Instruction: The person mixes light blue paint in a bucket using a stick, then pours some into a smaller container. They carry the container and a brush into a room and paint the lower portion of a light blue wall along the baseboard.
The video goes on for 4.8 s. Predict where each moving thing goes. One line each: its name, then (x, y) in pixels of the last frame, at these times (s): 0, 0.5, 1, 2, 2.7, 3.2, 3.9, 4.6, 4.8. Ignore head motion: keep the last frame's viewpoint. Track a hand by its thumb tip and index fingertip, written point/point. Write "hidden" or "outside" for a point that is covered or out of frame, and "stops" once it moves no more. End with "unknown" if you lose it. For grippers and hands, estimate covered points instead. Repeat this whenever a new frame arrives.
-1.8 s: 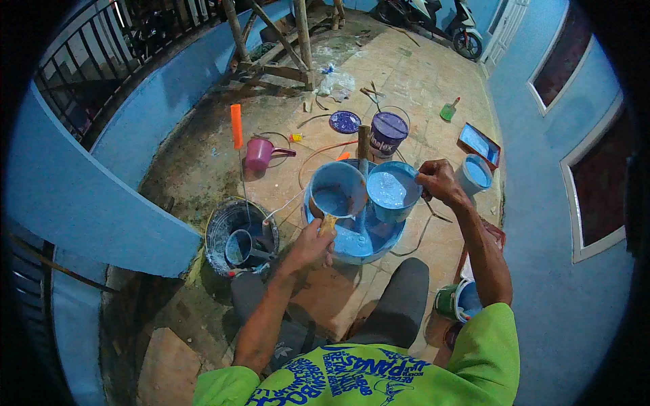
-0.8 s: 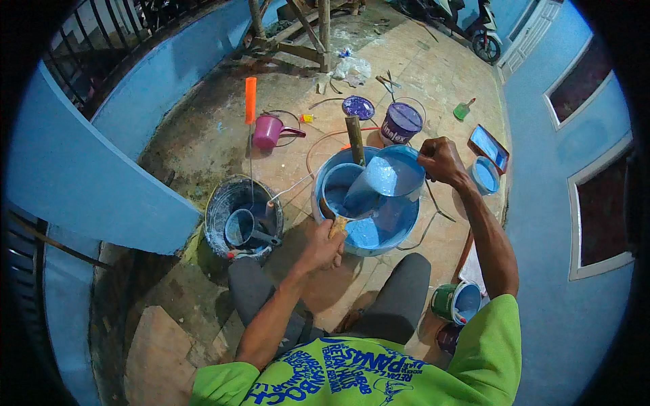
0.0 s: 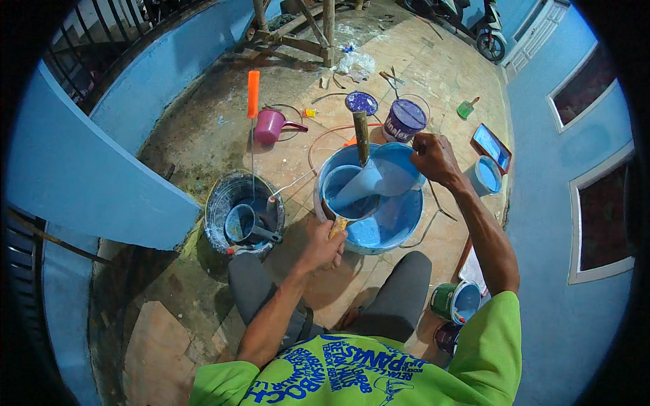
paint-coated saucepan with wooden handle: (350, 194) (351, 197) (354, 197) (360, 197) (362, 194) (361, 193) (364, 194) (351, 191) (349, 189)
small light blue pail: (395, 172) (391, 171) (392, 168) (396, 148) (393, 137) (399, 133) (404, 137) (407, 166) (399, 182)
right hand: (416, 154)/(419, 151) (411, 153)/(414, 146) (410, 155)/(402, 140) (399, 172)/(392, 161) (397, 179)/(390, 176) (406, 175)/(402, 174) (411, 179)/(411, 176) (429, 163)/(436, 161) (418, 176)/(423, 172)

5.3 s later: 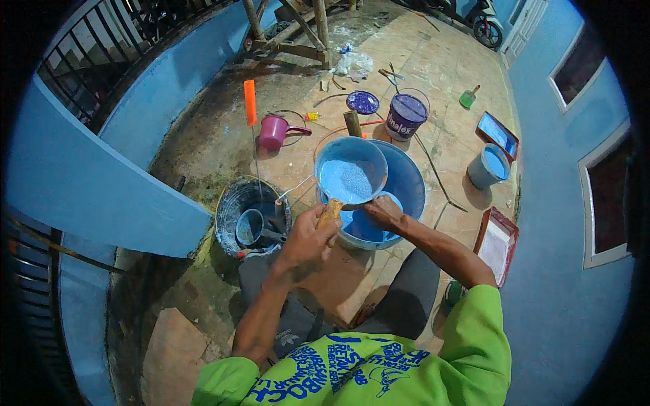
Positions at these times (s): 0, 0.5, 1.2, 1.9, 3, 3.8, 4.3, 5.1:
paint-coated saucepan with wooden handle: (350, 173) (347, 161) (346, 165) (342, 174) (357, 186) (361, 188) stops
small light blue pail: (378, 217) (356, 219) (357, 211) (406, 170) (382, 140) (382, 135) (380, 136) (385, 139)
left hand: (341, 223)/(339, 218) (337, 212)/(334, 211) (336, 215)/(332, 214) (334, 220)/(331, 220) (347, 230)/(343, 230) (347, 234)/(346, 231) (350, 234)/(347, 233) (354, 229)/(351, 226)
right hand: (369, 212)/(363, 207) (338, 211)/(327, 198) (358, 200)/(352, 190) (428, 158)/(433, 155) (405, 132)/(409, 127) (400, 143)/(400, 139) (404, 139)/(410, 137) (414, 133)/(421, 131)

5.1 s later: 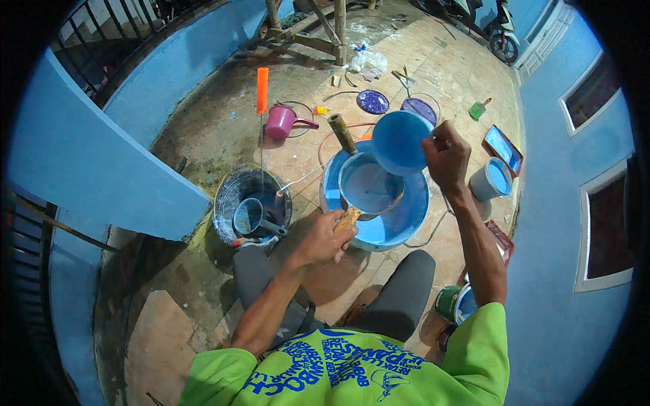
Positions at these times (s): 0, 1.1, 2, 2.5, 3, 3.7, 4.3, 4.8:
paint-coated saucepan with wooden handle: (371, 185) (362, 174) (362, 180) (365, 180) (365, 178) (361, 175) (370, 178) (369, 178)
small light blue pail: (402, 143) (387, 213) (377, 221) (378, 227) stops
wide paintbrush with red-tipped handle: (252, 242) (252, 242) (252, 242) (252, 242) (252, 242) (251, 238) (248, 215) (243, 210)
left hand: (358, 229)/(355, 225) (347, 222)/(344, 217) (349, 228)/(348, 219) (353, 227)/(348, 224) (353, 224)/(348, 220) (354, 223)/(345, 224) (358, 224)/(353, 219) (359, 225)/(353, 219)
right hand: (429, 139)/(435, 139) (403, 194)/(401, 193) (395, 208)/(397, 205) (398, 217)/(402, 210) (277, 268)/(275, 253) (236, 246)/(242, 240) (263, 209)/(263, 210) (256, 209)/(255, 204)

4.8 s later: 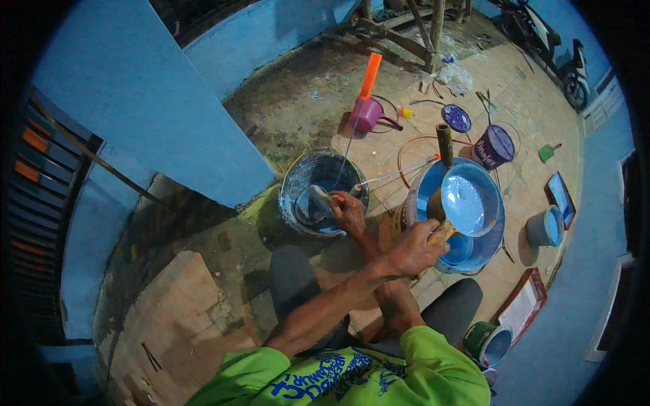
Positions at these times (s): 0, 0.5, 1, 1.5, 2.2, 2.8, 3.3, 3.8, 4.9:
paint-coated saucepan with wooden handle: (468, 202) (465, 203) (466, 209) (466, 211) (472, 211) (464, 212) (466, 215) (462, 219) (454, 209)
wide paintbrush with red-tipped handle: (323, 198) (319, 195) (329, 189) (345, 191) (341, 195) (338, 204) (343, 192) (352, 187) (343, 182)
left hand: (448, 247)/(441, 239) (443, 248)/(436, 240) (443, 254)/(435, 248) (444, 257)/(437, 249) (446, 259)/(437, 252) (439, 257)/(437, 250) (438, 261)/(437, 251) (437, 263)/(435, 256) (428, 258)/(427, 252)
right hand: (330, 199)/(331, 194) (326, 202)/(328, 197) (338, 199)/(340, 193) (351, 195)/(353, 189) (338, 200)/(340, 194) (332, 207)/(334, 203) (338, 203)/(340, 199) (350, 200)/(351, 191) (340, 197)/(343, 189)

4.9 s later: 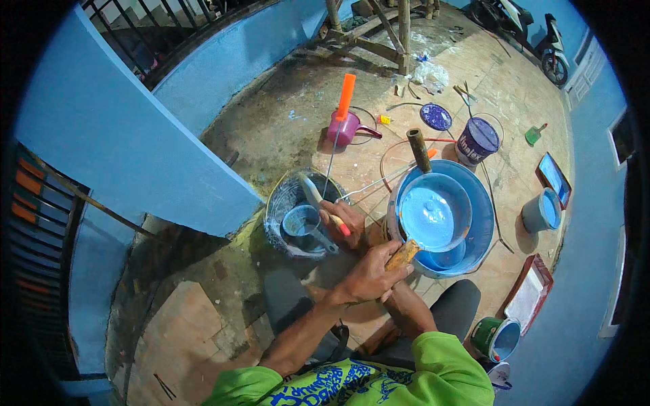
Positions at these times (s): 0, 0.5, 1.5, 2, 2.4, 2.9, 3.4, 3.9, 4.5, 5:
paint-coated saucepan with wooden handle: (435, 214) (436, 217) (435, 224) (440, 224) (443, 225) (440, 223) (439, 208) (443, 217) (444, 212) (535, 225)
wide paintbrush with red-tipped handle: (318, 201) (313, 204) (318, 198) (317, 206) (326, 194) (350, 232) (468, 279) (541, 220) (514, 212) (584, 238)
left hand: (412, 268)/(411, 261) (413, 268)/(411, 260) (415, 272)/(413, 264) (418, 272)/(419, 257) (419, 271)/(419, 259) (416, 268)/(415, 261) (412, 256)/(411, 246) (415, 263)/(412, 257) (418, 263)/(415, 255) (506, 316)/(501, 302)
right hand: (322, 214)/(324, 206) (317, 220)/(320, 210) (321, 215)/(322, 208) (323, 227)/(326, 217) (330, 213)/(332, 204) (371, 245)/(367, 242) (500, 297)/(491, 292) (565, 230)/(560, 222) (527, 216)/(528, 209) (603, 228)/(598, 228)

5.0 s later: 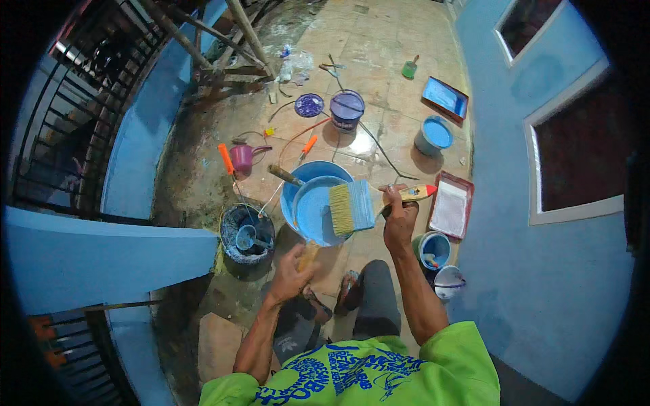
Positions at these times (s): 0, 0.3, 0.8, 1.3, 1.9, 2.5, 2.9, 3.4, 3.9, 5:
paint-coated saucepan with wooden handle: (323, 212) (389, 243) (456, 389) outside outside outside outside hidden hidden hidden
wide paintbrush with red-tipped handle: (366, 204) (450, 251) outside outside outside hidden hidden hidden hidden hidden
left hand: (318, 263)/(313, 257) (351, 313)/(348, 301) outside/(399, 405) outside outside outside outside unknown
right hand: (390, 187)/(385, 188) (485, 244)/(473, 242) outside outside outside unknown

